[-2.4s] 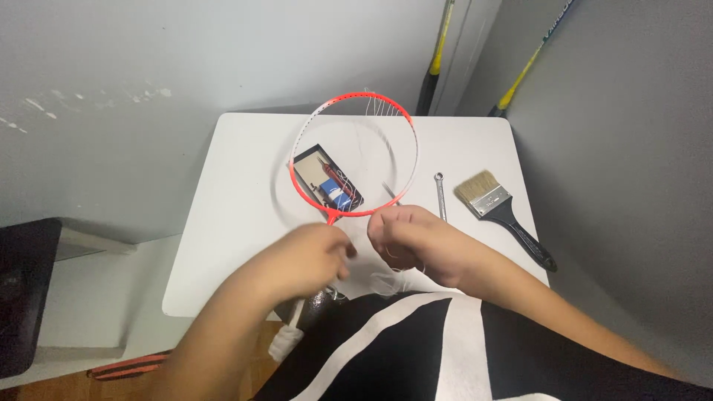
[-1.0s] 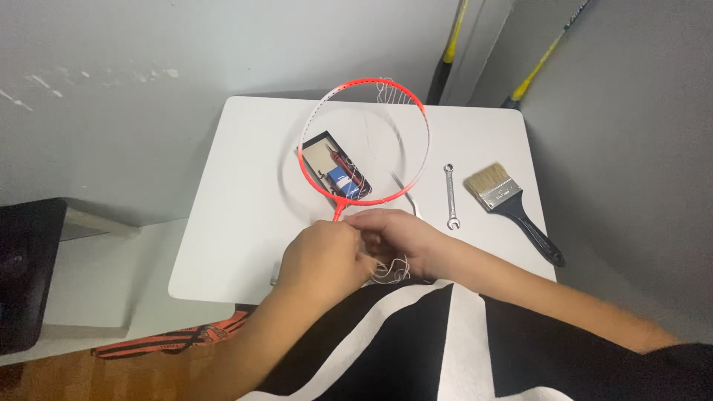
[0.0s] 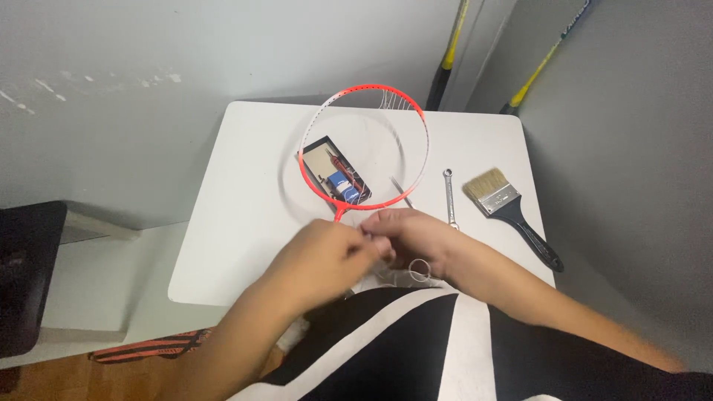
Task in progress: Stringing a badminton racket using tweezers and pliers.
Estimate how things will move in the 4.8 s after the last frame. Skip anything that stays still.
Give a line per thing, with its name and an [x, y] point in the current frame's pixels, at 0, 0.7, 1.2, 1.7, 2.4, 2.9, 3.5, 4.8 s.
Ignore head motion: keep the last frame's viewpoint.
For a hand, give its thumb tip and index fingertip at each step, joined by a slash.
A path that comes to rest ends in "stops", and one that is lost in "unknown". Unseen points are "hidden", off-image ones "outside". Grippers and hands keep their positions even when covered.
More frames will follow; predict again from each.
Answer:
white racket string: [390, 254] [390, 267] [377, 263] [413, 249] [424, 261] [423, 231] [393, 244] [383, 185]
left hand: [382, 248]/[364, 264] [365, 252]/[356, 255] [368, 228]/[348, 260] [403, 268]/[389, 268] [370, 221]/[357, 233] [433, 264]/[424, 266] [385, 232]/[376, 245] [356, 222]/[346, 236]
right hand: [368, 228]/[367, 233] [373, 232]/[358, 242] [389, 270]/[390, 269] [386, 234]/[369, 236] [412, 272]/[393, 264] [414, 212]/[390, 208] [460, 242]/[412, 191] [435, 107]/[423, 116]

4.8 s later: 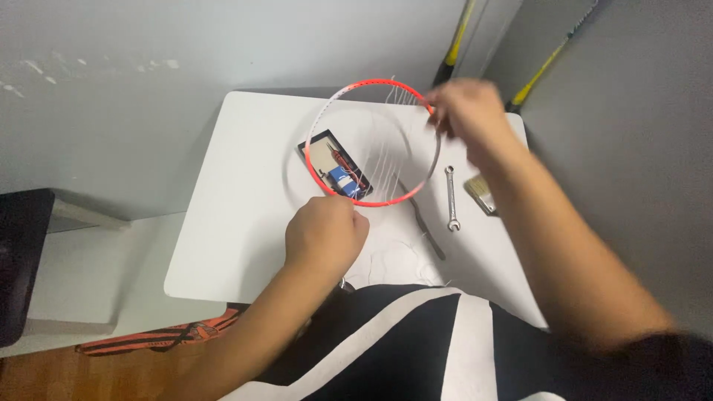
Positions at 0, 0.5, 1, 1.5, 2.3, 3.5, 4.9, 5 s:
white racket string: [382, 178] [395, 134] [389, 130] [390, 133] [379, 236] [385, 250] [376, 246] [383, 247]
left hand: [355, 215]/[344, 228] [351, 218]/[344, 229] [350, 215]/[342, 224] [358, 257]/[348, 259] [365, 216]/[352, 237] [371, 212]/[372, 230] [365, 242]/[354, 249] [376, 251]/[363, 258]
right hand: [437, 100]/[424, 108] [407, 52]/[407, 62] [417, 43]/[409, 51] [403, 58]/[402, 67] [394, 247]/[399, 249] [445, 226]/[467, 251] [383, 247]/[375, 255] [379, 232]/[365, 240]

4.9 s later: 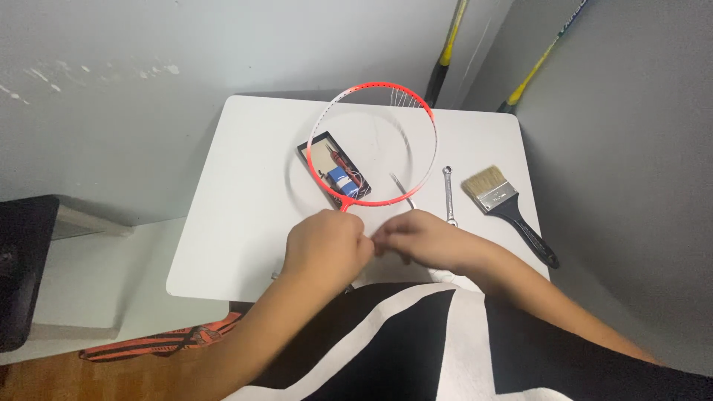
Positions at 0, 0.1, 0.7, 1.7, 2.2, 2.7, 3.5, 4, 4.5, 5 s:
white racket string: [373, 243] [380, 244] [374, 262] [367, 254] [367, 232] [373, 239] [364, 224] [364, 243] [368, 255] [381, 252]
left hand: [363, 239]/[352, 246] [373, 248]/[361, 255] [365, 206]/[348, 227] [357, 231]/[350, 233] [359, 235]/[351, 233] [360, 218]/[343, 231] [357, 234]/[352, 232] [355, 211]/[341, 229] [354, 220]/[342, 229] [369, 251]/[358, 255]
right hand: [380, 243]/[373, 252] [376, 229]/[363, 238] [382, 256]/[384, 265] [351, 211]/[345, 217] [353, 219]/[344, 208] [371, 249]/[364, 251] [351, 224]/[340, 226] [349, 222]/[348, 235] [357, 241]/[353, 248] [363, 214]/[347, 224]

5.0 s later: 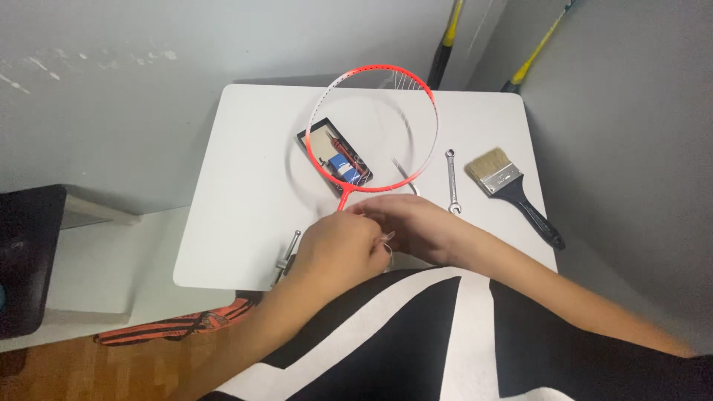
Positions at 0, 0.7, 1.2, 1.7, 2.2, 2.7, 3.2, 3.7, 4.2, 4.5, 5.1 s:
white racket string: [387, 243] [396, 256] [385, 239] [375, 225] [375, 233] [378, 248] [380, 239] [373, 228] [367, 227] [359, 229] [359, 223]
left hand: [374, 242]/[363, 246] [375, 221]/[367, 228] [389, 195]/[374, 224] [363, 223]/[350, 229] [368, 216]/[354, 231] [365, 218]/[356, 226] [373, 242]/[363, 244] [370, 231]/[360, 237] [362, 215]/[351, 222] [348, 171]/[344, 174] [358, 180]/[348, 186]
right hand: [368, 205]/[351, 216] [403, 261]/[379, 254] [393, 234]/[386, 239] [381, 208]/[372, 224] [369, 231]/[367, 239] [392, 233]/[372, 217] [364, 201]/[356, 209] [365, 218]/[354, 220] [360, 213]/[357, 220] [357, 215]/[356, 218] [352, 212]/[354, 218]

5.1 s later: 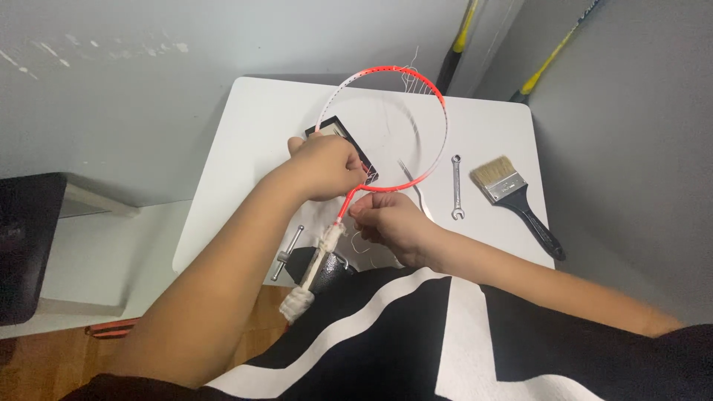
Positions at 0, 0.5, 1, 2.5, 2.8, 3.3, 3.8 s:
white racket string: [359, 223] [360, 227] [371, 220] [367, 200] [371, 188] [368, 222] [373, 176]
right hand: [352, 211]/[354, 218] [357, 223]/[355, 224] [381, 237]/[390, 242] [376, 200]/[366, 209] [369, 187]/[365, 197] [383, 269]/[381, 271] [507, 129]/[512, 99]

